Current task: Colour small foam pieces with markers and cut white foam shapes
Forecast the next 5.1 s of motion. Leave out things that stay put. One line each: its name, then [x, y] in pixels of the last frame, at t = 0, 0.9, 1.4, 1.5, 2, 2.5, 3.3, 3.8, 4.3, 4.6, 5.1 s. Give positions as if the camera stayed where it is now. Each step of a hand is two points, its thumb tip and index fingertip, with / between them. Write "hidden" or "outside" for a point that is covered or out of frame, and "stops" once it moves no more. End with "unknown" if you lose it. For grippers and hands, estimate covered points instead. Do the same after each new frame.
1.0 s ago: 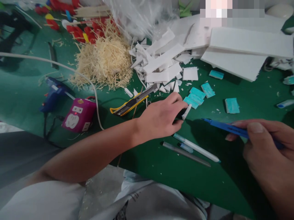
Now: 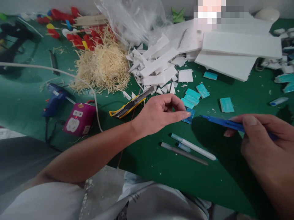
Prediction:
blue pen: [238, 126] [237, 126] [237, 126] [237, 126] [237, 128] [229, 132] [217, 147] [206, 157] [210, 160] stops
clear pen cap with blue tip: [183, 147] [183, 147] [188, 148] [189, 148] [187, 117] [191, 123] hidden hidden hidden hidden [185, 145]
grey pen: [184, 153] [184, 153] [184, 153] [184, 153] [184, 153] [184, 153] [184, 153] [184, 153] [201, 159] [209, 140] [205, 124]
clear pen cap with black tip: [166, 145] [166, 145] [166, 145] [166, 145] [166, 145] [166, 145] hidden hidden hidden hidden [176, 124]
white marker with teal cap: [194, 147] [194, 147] [199, 142] stops
left hand: [195, 117]/[180, 113] [197, 122]/[170, 133] [184, 143]/[176, 144] [185, 141]/[178, 142] [187, 119]/[185, 118] [190, 125]/[192, 124] [199, 143]/[198, 145] [188, 159]/[174, 155] [188, 149]/[178, 150] [192, 139]/[181, 135] [192, 125]/[185, 123]
right hand: [237, 113]/[228, 120] [239, 113]/[228, 120] [239, 113]/[227, 120] [240, 113]/[228, 120] [236, 115]/[226, 122] [232, 120]/[220, 127] outside/[239, 126] outside/[247, 129] [272, 126]/[241, 120] [244, 142]/[232, 126] [220, 127]/[218, 126]

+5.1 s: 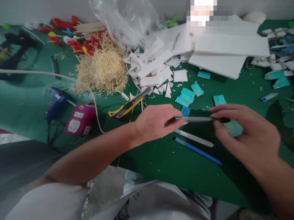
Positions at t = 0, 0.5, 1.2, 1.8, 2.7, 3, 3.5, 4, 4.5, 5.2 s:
dark blue foam piece: [186, 112] [186, 112] [186, 112] [186, 112] [197, 113] [198, 108] stops
grey pen: [198, 120] [200, 138] [227, 120] [246, 106] [226, 128] [212, 132] [225, 117] [275, 128] [235, 125] [227, 124]
clear pen cap with black tip: [172, 121] hidden hidden hidden [182, 154] stops
turquoise foam rectangle: [220, 100] [220, 100] [220, 100] [220, 100] [206, 120] [189, 126] [188, 126] [188, 125] [183, 118] [183, 118]
left hand: [186, 121]/[180, 120] [195, 137]/[195, 134] [195, 150]/[192, 149] [190, 157]/[184, 155] [188, 127]/[183, 110] [183, 129]/[184, 114] [182, 137]/[187, 117] [181, 127]/[180, 119] [178, 121]/[177, 115] [177, 120]/[177, 115]
right hand: [212, 123]/[210, 121] [193, 136]/[205, 146] unknown

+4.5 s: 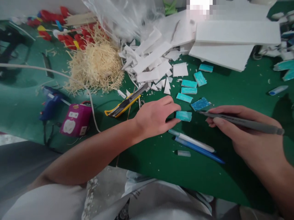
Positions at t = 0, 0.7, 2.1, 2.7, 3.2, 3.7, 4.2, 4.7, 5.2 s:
grey pen: [241, 122] [230, 121] [226, 122] [223, 123] [228, 122] [221, 121] [221, 128] [219, 121] [216, 122]
right hand: [209, 118]/[211, 113] [205, 114]/[206, 114] [205, 113]/[201, 114] [202, 116]/[198, 119] [207, 113]/[203, 115] [200, 115]/[198, 115] [200, 118]/[196, 124] [200, 114]/[197, 114] [198, 116]/[195, 114]

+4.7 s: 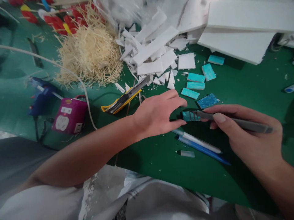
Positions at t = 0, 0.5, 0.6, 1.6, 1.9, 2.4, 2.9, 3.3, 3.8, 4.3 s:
grey pen: [232, 121] [229, 122] [228, 122] [263, 119] [267, 119] [272, 120] [268, 130] [266, 132] [256, 139] outside
clear pen cap with black tip: [186, 153] [186, 153] [186, 153] hidden hidden hidden [189, 112] [192, 118] [199, 130] [235, 119]
left hand: [180, 119]/[182, 109] [180, 116]/[180, 111] [180, 116]/[180, 111] [193, 161]/[182, 151] [195, 155]/[189, 154] [191, 125]/[200, 125] [186, 115]/[192, 115] [197, 124]/[199, 120] [204, 137]/[198, 135] [195, 113]/[203, 104]
right hand: [210, 112]/[205, 113] [207, 114]/[203, 112] [206, 114]/[203, 112] [241, 105]/[234, 106] [239, 104]/[233, 106] [245, 105]/[245, 108] [241, 122]/[229, 117] [233, 126]/[225, 122] [226, 142]/[223, 132] [290, 126]/[266, 122]

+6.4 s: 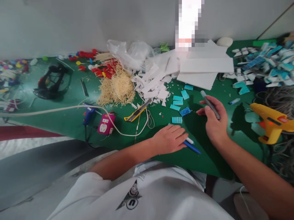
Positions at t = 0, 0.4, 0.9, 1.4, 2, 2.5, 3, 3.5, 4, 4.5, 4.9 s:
grey pen: [211, 106] [207, 106] [199, 111] [175, 116] [162, 116] stops
clear pen cap with black tip: [204, 95] [200, 96] [197, 94] [173, 101] [169, 110] stops
white marker with teal cap: [188, 140] [178, 142] [173, 144] stops
long white foam strip: [207, 66] [207, 66] [207, 66] [207, 66] [207, 66] [211, 64] [215, 62] [221, 119] [186, 136] [191, 135] [193, 135]
left hand: [185, 145]/[185, 136] [176, 144]/[175, 136] [184, 121]/[184, 122] [173, 121]/[173, 119] [180, 137]/[181, 131] [174, 141]/[177, 137] [156, 124]/[159, 120] [155, 122]/[158, 118] [165, 128]/[166, 118] [172, 130]/[174, 121] [165, 129]/[168, 126]
right hand: [204, 106]/[205, 99] [200, 107]/[201, 100] [191, 117]/[191, 103] [178, 130]/[172, 112] [251, 81]/[241, 76] unknown

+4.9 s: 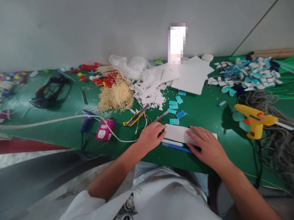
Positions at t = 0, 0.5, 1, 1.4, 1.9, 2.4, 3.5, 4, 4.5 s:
long white foam strip: [190, 136] [191, 128] [189, 128] [190, 129] [188, 127] [187, 126] [186, 126] [187, 127] [192, 126]
yellow utility knife: [136, 116] [140, 114] [138, 114] [146, 119] [166, 131] [170, 130] [171, 127] [172, 130] [159, 121]
left hand: [163, 131]/[166, 128] [140, 116]/[141, 111] [136, 115]/[138, 110] [146, 120]/[149, 113] [162, 137]/[167, 125] [168, 140]/[174, 127] [169, 140]/[173, 125] [170, 141]/[175, 126] [157, 126]/[159, 115]
right hand: [189, 141]/[183, 133] [190, 133]/[188, 127] [188, 135]/[184, 127] [188, 136]/[183, 126] [184, 133]/[180, 124] [183, 132]/[180, 124] [183, 131]/[181, 124] [183, 131]/[181, 123] [195, 132]/[186, 125]

